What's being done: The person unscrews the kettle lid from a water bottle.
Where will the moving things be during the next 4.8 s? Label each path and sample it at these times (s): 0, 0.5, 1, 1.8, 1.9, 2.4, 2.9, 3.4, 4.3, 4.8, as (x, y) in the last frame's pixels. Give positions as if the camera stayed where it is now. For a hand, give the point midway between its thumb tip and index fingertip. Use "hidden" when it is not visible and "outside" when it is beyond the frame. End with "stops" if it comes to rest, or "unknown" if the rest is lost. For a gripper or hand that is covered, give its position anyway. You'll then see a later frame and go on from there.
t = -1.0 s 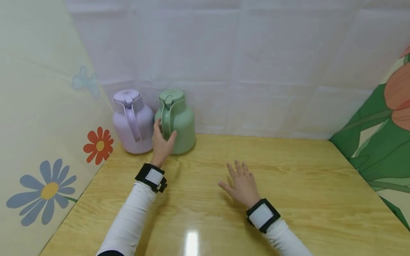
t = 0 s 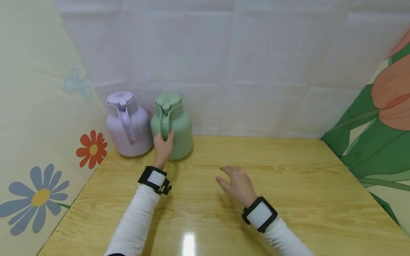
green thermos kettle: (172, 132) (175, 137) (180, 142) (188, 149) (189, 150) (197, 156) (202, 161) (207, 163) stops
green and white kettle lid: (168, 100) (172, 104) (176, 109) (187, 115) (188, 116) (196, 122) (201, 125) (207, 127) stops
left hand: (181, 131) (185, 137) (191, 144) (201, 153) (202, 154) (212, 164) (222, 168) (230, 174) (228, 182) (227, 181)
right hand: (227, 174) (226, 176) (224, 169) (214, 145) (213, 142) (203, 131) (206, 136) (216, 139) (221, 141) (223, 139)

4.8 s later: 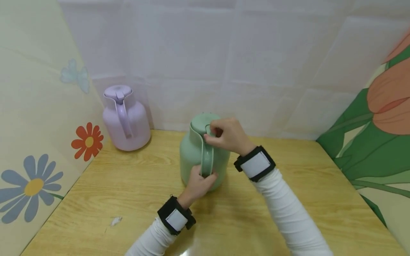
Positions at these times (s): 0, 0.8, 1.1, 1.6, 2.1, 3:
right hand: (220, 136) (227, 135) (229, 132) (229, 131) (232, 129) (232, 123)

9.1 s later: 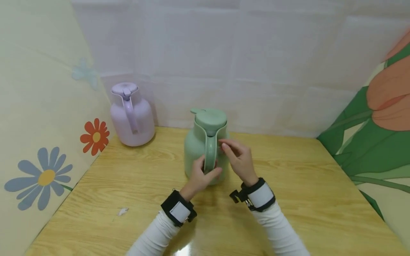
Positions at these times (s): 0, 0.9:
left hand: (227, 164) (195, 117)
right hand: (229, 144) (204, 170)

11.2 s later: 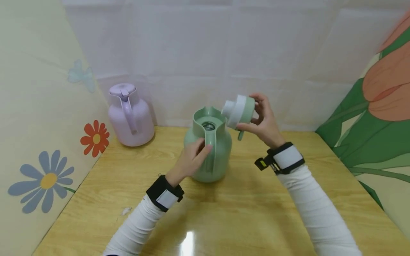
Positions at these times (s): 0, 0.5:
green and white kettle lid: (240, 112) (244, 122)
left hand: (220, 144) (225, 107)
right hand: (252, 110) (256, 120)

